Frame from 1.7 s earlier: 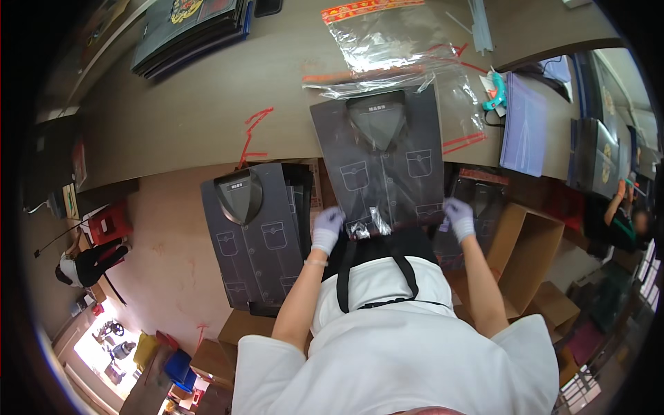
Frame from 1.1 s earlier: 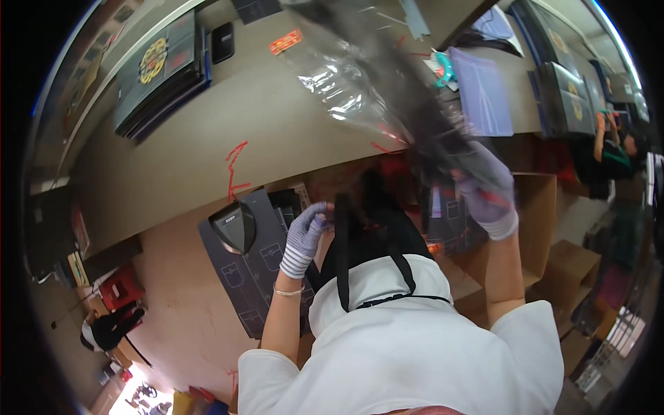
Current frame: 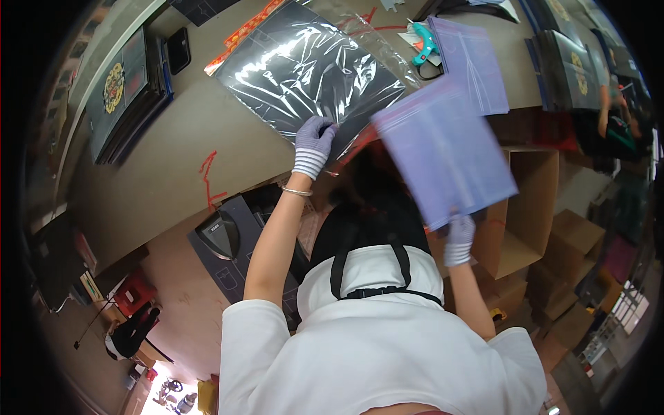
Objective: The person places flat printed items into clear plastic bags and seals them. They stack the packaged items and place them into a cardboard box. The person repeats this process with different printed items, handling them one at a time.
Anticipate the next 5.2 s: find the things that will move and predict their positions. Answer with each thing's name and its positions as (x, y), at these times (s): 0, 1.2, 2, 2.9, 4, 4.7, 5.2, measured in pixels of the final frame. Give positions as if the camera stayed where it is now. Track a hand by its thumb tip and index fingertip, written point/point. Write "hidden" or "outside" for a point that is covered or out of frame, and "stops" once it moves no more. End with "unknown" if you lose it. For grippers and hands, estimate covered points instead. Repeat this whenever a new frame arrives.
dark paper shirt with pockets: (309, 81) (309, 81) (311, 121) (286, 120) (442, 183) (438, 207) (438, 207)
clear plastic bag with orange header: (309, 81) (275, 140) (275, 159) (258, 139) (441, 187) (442, 208) (442, 208)
purple paper trousers: (446, 153) (283, 105) (284, 117) (273, 112) (451, 191) (446, 201) (446, 201)
dark paper shirt with pockets: (237, 257) (237, 257) (237, 257) (237, 257) (249, 267) (225, 288) (325, 125)
clear plastic bag with orange header: (379, 41) (379, 41) (379, 41) (379, 41) (379, 41) (379, 41) (343, 61)
thin red adhesive backing strip: (358, 145) (358, 145) (355, 161) (392, 138) hidden hidden hidden
left hand: (335, 128)/(332, 126) (301, 171)/(299, 167) (289, 197)/(294, 197) (244, 191)/(257, 175) (205, 258)/(198, 257) (192, 329)/(186, 322) (228, 165)/(227, 146)
right hand: (453, 209)/(447, 217) (363, 170)/(360, 165) (358, 185)/(356, 175) (379, 101)/(373, 107) (434, 185)/(435, 182) (344, 243)/(339, 238) (391, 189)/(389, 173)

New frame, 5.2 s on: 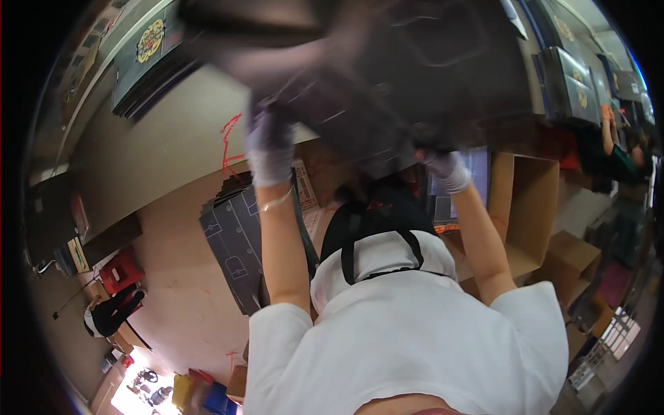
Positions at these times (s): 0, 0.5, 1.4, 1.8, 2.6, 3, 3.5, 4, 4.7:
dark paper shirt with pockets: (368, 78) (415, 67) (465, 128) (457, 119) (421, 144) (420, 144) (395, 137) (378, 134) (368, 117)
clear plastic bag with orange header: (359, 67) (339, 64) (320, 50) (315, 40) (321, 56) (323, 52) (323, 64) (330, 55) (365, 110)
thin red adhesive backing strip: hidden hidden hidden (349, 60) (367, 94) (366, 94) (369, 104) (367, 103) (391, 102)
left hand: (266, 106)/(267, 91) (349, 133)/(355, 129) (357, 87)/(354, 91) (330, 57)/(321, 60) (315, 116)/(309, 109) (311, 122)/(309, 117) (317, 117)/(321, 120) (315, 105)/(313, 111) (353, 200)/(356, 201)
right hand: (415, 150)/(413, 138) (454, 110)/(451, 94) (486, 193)/(491, 186) (486, 189)/(492, 177) (472, 188)/(470, 180) (470, 189)/(470, 179) (425, 187)/(422, 182) (409, 58)/(412, 58) (437, 159)/(436, 164)

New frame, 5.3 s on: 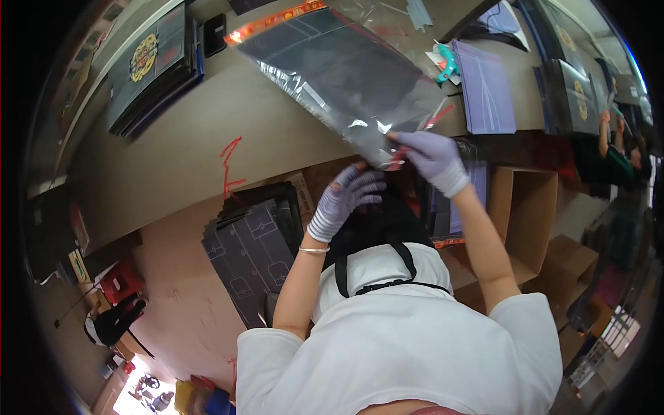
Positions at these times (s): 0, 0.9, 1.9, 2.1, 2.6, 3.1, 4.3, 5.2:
dark paper shirt with pockets: (340, 83) (338, 118) (338, 118) (338, 118) (338, 118) (338, 118) (468, 184) (448, 193)
clear plastic bag with orange header: (340, 83) (341, 83) (346, 108) (345, 117) (346, 118) (339, 113) (465, 181) (448, 197)
purple paper trousers: (485, 88) (490, 155) (330, 113) (330, 113) (330, 113) (330, 113) (476, 204) hidden
dark paper shirt with pockets: (252, 259) (252, 259) (252, 259) (252, 259) (252, 259) (252, 259) (252, 259) (262, 272)
thin red adhesive backing strip: (425, 130) (388, 153) (388, 153) (388, 153) (388, 160) (472, 205) hidden hidden
left hand: (337, 185)/(368, 165) (361, 137)/(360, 132) (333, 147)/(337, 145) (315, 188)/(327, 191) (325, 182)/(329, 183) (319, 179)/(333, 178) (264, 165)/(275, 156) (225, 268)/(219, 273)
right hand: (410, 149)/(397, 135) (494, 204)/(490, 199) (394, 185)/(390, 181) (364, 188)/(363, 182) (359, 187)/(360, 181) (431, 215)/(423, 205) (534, 227)/(532, 215) (427, 189)/(422, 178)

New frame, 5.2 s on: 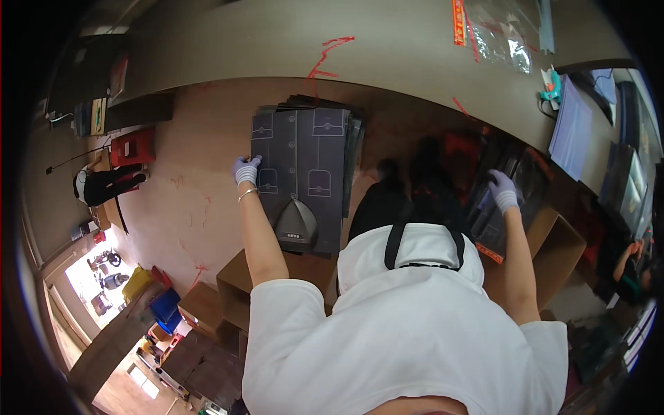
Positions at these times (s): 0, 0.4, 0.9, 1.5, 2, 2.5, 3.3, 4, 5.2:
dark paper shirt with pockets: (505, 197) (541, 218) stops
clear plastic bag with orange header: (505, 199) (545, 220) stops
dark paper shirt with pockets: (296, 176) (344, 172) (523, 190) (527, 188) (546, 192) (531, 165) (530, 195) (497, 159) (516, 152)
clear plastic bag with orange header: (496, 36) (496, 36) (496, 36) outside (495, 27) (474, 34) (469, 25) (468, 41) (495, 40)
left hand: (258, 157)/(247, 160) (290, 155)/(284, 146) (454, 40)/(449, 42) outside (479, 61)/(482, 61) (471, 72)/(470, 69) (448, 56)/(449, 51) (417, 84)/(414, 78) (430, 76)/(427, 68)
right hand: (490, 182)/(490, 171) (430, 146)/(434, 101) (555, 249)/(559, 238) (538, 262)/(543, 256) (538, 259)/(537, 256) (524, 242)/(531, 237) (564, 256)/(564, 244) (514, 220)/(516, 215) (522, 212)/(523, 209)

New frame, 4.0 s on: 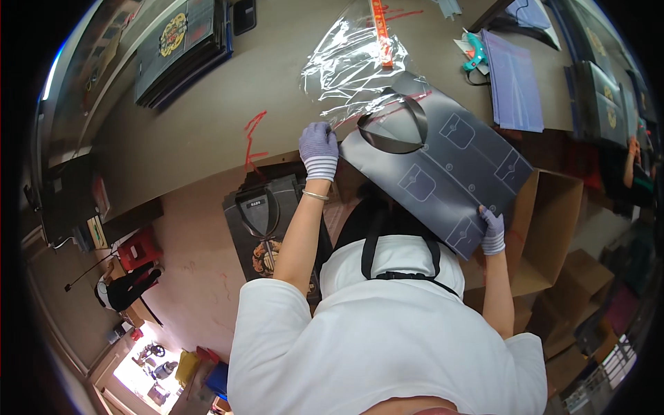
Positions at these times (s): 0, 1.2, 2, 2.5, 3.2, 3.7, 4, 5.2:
dark paper shirt with pockets: (438, 163) (453, 150) (464, 144) (459, 154) (460, 149) (414, 148) (414, 145) (375, 143)
clear plastic bag with orange header: (358, 64) (385, 45) (393, 45) (386, 48) (397, 61) (379, 68) (379, 64) (352, 116)
thin red adhesive backing strip: (389, 106) hidden (415, 75) (412, 76) (418, 88) (400, 107) (398, 107) (395, 176)
left hand: (333, 131)/(328, 127) (340, 118)/(333, 112) (381, 100)/(370, 88) (365, 92)/(365, 86) (374, 120)/(373, 116) (353, 112)/(348, 117) (354, 108)/(345, 114) (306, 144)/(313, 143)
right hand: (481, 210)/(483, 203) (485, 201)/(486, 196) (499, 186)/(500, 186) (505, 191)/(505, 188) (489, 199)/(491, 196) (458, 188)/(458, 196) (448, 71)/(452, 69) (420, 98)/(422, 100)

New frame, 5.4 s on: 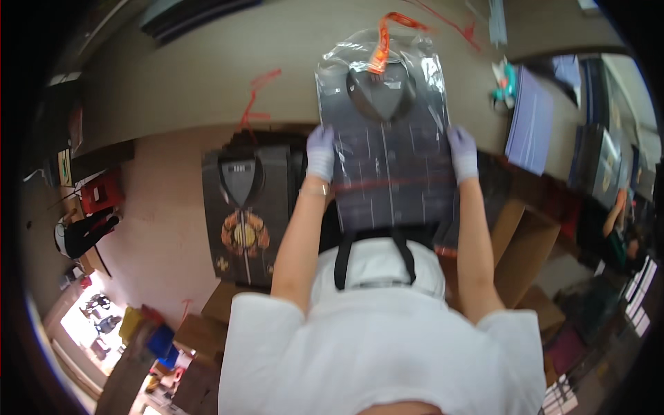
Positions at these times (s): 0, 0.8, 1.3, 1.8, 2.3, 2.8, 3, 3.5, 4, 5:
dark paper shirt with pockets: (387, 145) (396, 142) (394, 63) (379, 66) stops
clear plastic bag with orange header: (384, 109) (402, 134) (421, 65) (416, 62) (406, 66) (396, 60) (396, 60) (375, 69) (371, 86) (367, 95)
purple paper trousers: (531, 120) (531, 120) (531, 120) (532, 132) (534, 132) (462, 158) (442, 118) (403, 110) (361, 79) (361, 79)
thin red adhesive backing strip: (394, 184) (397, 221) (426, 128) (416, 135) (416, 135) (416, 135) (416, 135) (416, 135) (416, 135) (493, 154)
left hand: (331, 126)/(334, 124) (361, 211)/(364, 208) (398, 129)/(401, 128) (425, 124)/(422, 117) (425, 109)/(424, 107) (433, 104)/(429, 101) (429, 113)/(426, 108) (399, 119)/(398, 113) (357, 125)/(362, 119) (321, 151)/(325, 156)
right hand: (450, 129)/(449, 130) (454, 203)/(452, 209) (437, 160)/(434, 148) (517, 170)/(507, 168) (522, 173)/(517, 171) (445, 206)/(440, 202) (426, 165)/(421, 169) (429, 158)/(421, 154) (407, 187)/(411, 194) (532, 178)/(537, 174)

